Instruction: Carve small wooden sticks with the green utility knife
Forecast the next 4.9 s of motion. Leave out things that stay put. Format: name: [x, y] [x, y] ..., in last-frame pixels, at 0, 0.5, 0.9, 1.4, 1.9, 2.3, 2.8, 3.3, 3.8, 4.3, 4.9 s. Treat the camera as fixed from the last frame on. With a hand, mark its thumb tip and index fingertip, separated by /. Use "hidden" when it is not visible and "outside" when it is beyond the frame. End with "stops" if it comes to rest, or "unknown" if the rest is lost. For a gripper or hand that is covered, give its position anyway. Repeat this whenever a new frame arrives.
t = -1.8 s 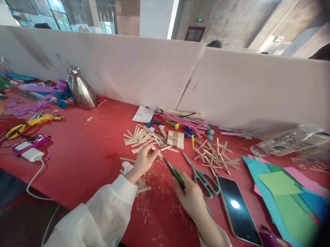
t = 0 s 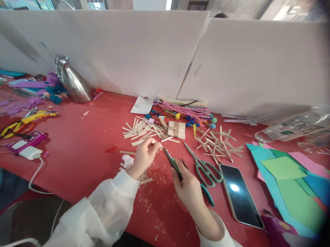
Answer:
left hand: [160, 143]/[157, 149] [161, 145]/[158, 151] [160, 145]/[158, 150] [159, 144]/[157, 149] [161, 145]/[159, 151] [161, 147]/[159, 151] [160, 144]/[159, 148] [161, 144]/[160, 148] [160, 140]/[157, 145] [164, 145]/[163, 148] [163, 146]/[164, 147]
right hand: [176, 169]/[172, 162] [176, 172]/[173, 161] [172, 170]/[169, 164] [176, 169]/[173, 162] [177, 170]/[174, 161] [176, 171]/[172, 162] [172, 167]/[168, 168] [170, 167]/[169, 169] [172, 168]/[171, 166] [176, 169]/[173, 162] [175, 168]/[173, 162]

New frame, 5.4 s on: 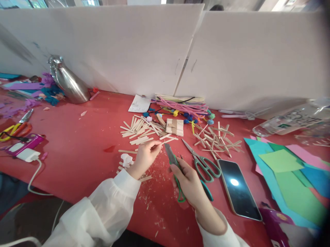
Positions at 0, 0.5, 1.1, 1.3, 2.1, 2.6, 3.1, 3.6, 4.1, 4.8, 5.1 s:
green utility knife: [174, 163] [174, 164] [173, 162] [172, 162] [190, 155] [193, 155] [176, 160] [174, 161] [173, 163] [176, 159] [183, 156]
small flat wooden stick: [163, 143] [164, 142] [165, 144] [164, 144] [175, 157] [175, 160] [165, 140] [166, 141] [166, 141] [158, 142] [164, 149]
left hand: [161, 145]/[163, 145] [161, 145]/[162, 146] [160, 146]/[162, 149] [160, 147]/[161, 150] [170, 154]/[168, 159] [171, 162]/[171, 166] [161, 146]/[163, 149] [162, 146]/[163, 150] [163, 147]/[163, 149] [167, 149]/[164, 152] [173, 156]/[172, 159]
right hand: [171, 164]/[170, 167] [172, 163]/[172, 166] [171, 165]/[169, 163] [172, 167]/[170, 160] [185, 154]/[186, 162] [183, 158]/[187, 160] [175, 164]/[174, 157] [173, 166]/[170, 160] [169, 165]/[169, 167] [171, 165]/[173, 160] [175, 160]/[178, 160]

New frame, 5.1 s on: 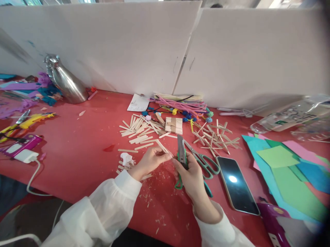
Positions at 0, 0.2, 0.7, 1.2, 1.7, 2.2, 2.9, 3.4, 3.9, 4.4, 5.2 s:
green utility knife: [182, 154] [183, 154] [173, 160] [172, 159] [172, 161] [171, 160] [174, 159] [179, 155] [187, 152] [195, 151] [174, 162]
small flat wooden stick: [163, 148] [166, 150] [158, 143] [160, 145] [160, 146] [158, 145] [160, 144] [165, 150] [168, 152] [176, 152] [167, 141]
left hand: [172, 154]/[171, 157] [165, 145]/[165, 153] [159, 141]/[159, 148] [161, 145]/[162, 151] [160, 145]/[162, 150] [159, 144]/[161, 151] [159, 141]/[160, 147] [169, 150]/[166, 156] [172, 157]/[168, 165] [170, 154]/[168, 159] [161, 144]/[161, 148]
right hand: [174, 158]/[177, 157] [175, 157]/[178, 156] [174, 163]/[171, 158] [175, 164]/[172, 158] [172, 163]/[168, 160] [174, 165]/[171, 159] [173, 162]/[172, 157] [171, 159]/[175, 162] [178, 156]/[181, 158] [185, 154]/[188, 154] [171, 162]/[172, 157]

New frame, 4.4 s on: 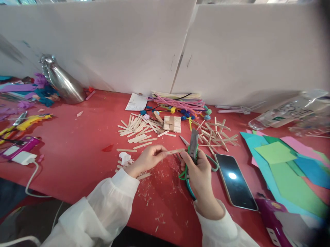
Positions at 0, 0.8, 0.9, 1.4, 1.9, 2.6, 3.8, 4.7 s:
green utility knife: [193, 149] [172, 161] [172, 161] [177, 155] [178, 153] [177, 154] [207, 145] [192, 148]
small flat wooden stick: [175, 151] [165, 140] [165, 140] [159, 137] [165, 147] [162, 140] [183, 144] [184, 149]
left hand: [169, 153]/[167, 158] [160, 143]/[159, 147] [159, 143]/[160, 147] [165, 144]/[163, 149] [168, 149]/[167, 155] [159, 140]/[160, 147] [160, 143]/[155, 152] [137, 142]/[138, 143]
right hand: [184, 152]/[186, 152] [170, 161]/[170, 155] [170, 160]/[170, 156] [174, 158]/[175, 153] [168, 159]/[174, 156] [175, 159]/[176, 154] [194, 148]/[201, 152] [189, 154]/[192, 147]

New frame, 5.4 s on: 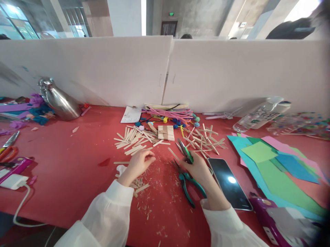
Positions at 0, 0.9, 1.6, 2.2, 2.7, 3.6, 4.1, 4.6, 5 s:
green utility knife: [187, 152] [172, 161] [174, 161] [180, 158] [168, 164] stops
small flat wooden stick: [174, 154] [161, 159] [162, 159] [163, 163] [156, 147] stops
left hand: [154, 158]/[154, 158] [164, 164]/[162, 171] [165, 164]/[162, 168] [160, 160]/[159, 167] [149, 148]/[151, 151] [151, 150]/[153, 156] [151, 150]/[153, 156] [152, 152]/[154, 158] [155, 153]/[157, 160]
right hand: [179, 160]/[182, 159] [164, 168]/[168, 169] [165, 168]/[169, 169] [170, 164]/[175, 165] [168, 168]/[165, 160] [166, 167]/[166, 164] [167, 168]/[166, 162] [166, 168]/[165, 164] [166, 169]/[164, 164]

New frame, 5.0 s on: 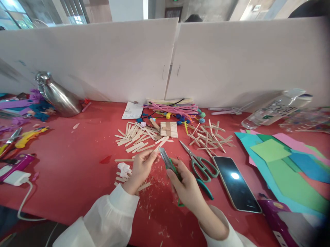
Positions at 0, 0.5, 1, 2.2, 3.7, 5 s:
green utility knife: [170, 165] [173, 167] [179, 162] [172, 167] stops
left hand: [157, 152]/[159, 159] [157, 153]/[154, 163] [158, 154]/[155, 165] [161, 156]/[159, 162] [153, 148]/[152, 150] [158, 153]/[157, 156]
right hand: [169, 169]/[166, 163] [173, 170]/[166, 160] [177, 167]/[173, 157] [172, 171]/[166, 162] [171, 169]/[167, 167] [173, 171]/[168, 165]

